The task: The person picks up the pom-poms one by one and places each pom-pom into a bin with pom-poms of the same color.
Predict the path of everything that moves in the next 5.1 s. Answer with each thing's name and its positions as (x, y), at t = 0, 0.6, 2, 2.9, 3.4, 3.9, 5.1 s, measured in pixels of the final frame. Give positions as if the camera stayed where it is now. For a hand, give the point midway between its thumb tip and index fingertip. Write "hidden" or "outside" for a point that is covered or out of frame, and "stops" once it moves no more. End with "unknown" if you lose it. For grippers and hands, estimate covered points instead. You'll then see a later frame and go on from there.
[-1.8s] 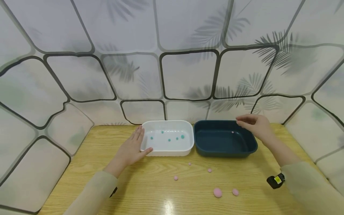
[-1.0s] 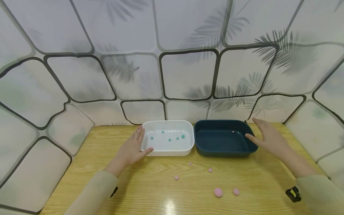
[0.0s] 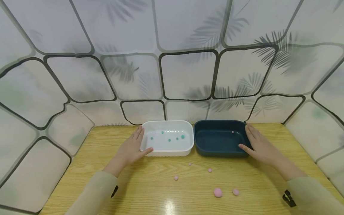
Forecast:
left hand: (148, 138) (148, 138) (167, 150) (176, 171) (177, 174) (179, 177) (180, 174)

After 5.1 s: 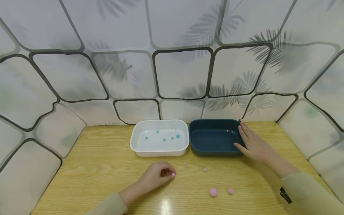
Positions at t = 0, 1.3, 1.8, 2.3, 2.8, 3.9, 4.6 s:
small pink pom-pom: (173, 174) (197, 148) (199, 135) (203, 134) (215, 144) hidden hidden
left hand: (175, 175) (199, 148) (201, 135) (204, 134) (203, 133) (192, 149) (187, 160)

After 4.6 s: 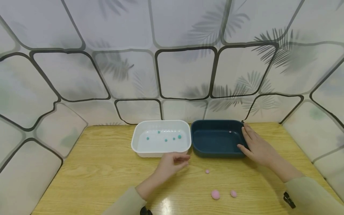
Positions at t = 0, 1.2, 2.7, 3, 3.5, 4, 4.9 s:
tiny pink pom-pom: hidden (187, 166) (198, 159) (200, 147) (198, 131) (197, 128) (216, 131)
left hand: (189, 161) (189, 166) (199, 159) (200, 145) (198, 128) (196, 125) (200, 135)

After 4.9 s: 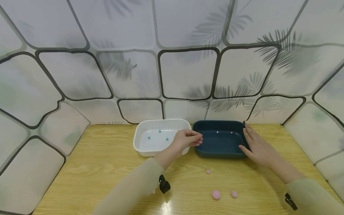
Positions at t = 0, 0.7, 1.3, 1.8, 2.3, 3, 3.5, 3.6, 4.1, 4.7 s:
small pink pom-pom: (208, 171) (208, 171) (208, 171) (208, 171) (208, 171) (211, 160) (207, 139) (206, 137) (205, 133) (215, 145)
left hand: (202, 136) (206, 160) (207, 168) (209, 171) (209, 171) (212, 159) (208, 138) (207, 136) (206, 133) (206, 133)

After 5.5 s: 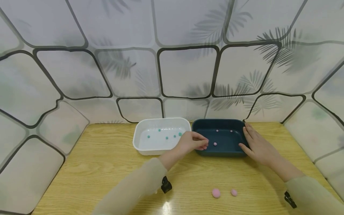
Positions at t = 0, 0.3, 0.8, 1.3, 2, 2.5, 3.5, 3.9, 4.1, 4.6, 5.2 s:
large pink pom-pom: (216, 193) (216, 193) (216, 193) (216, 193) (216, 193) (216, 193) (216, 190) (215, 187) (215, 185) (218, 173) (218, 151)
left hand: (208, 142) (211, 149) (210, 160) (211, 172) (214, 183) (216, 189) (217, 189) (216, 186) (217, 184) (218, 172) (218, 151)

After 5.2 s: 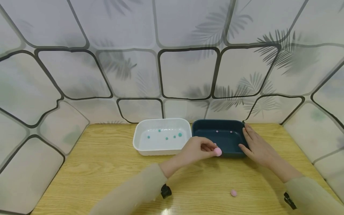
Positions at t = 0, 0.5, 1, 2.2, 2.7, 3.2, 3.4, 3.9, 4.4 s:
large pink pom-pom: (218, 152) (211, 137) (208, 131) (203, 140) stops
left hand: (217, 151) (212, 137) (208, 131) (205, 130) (207, 135) (216, 147) (220, 152) (228, 166) (229, 176)

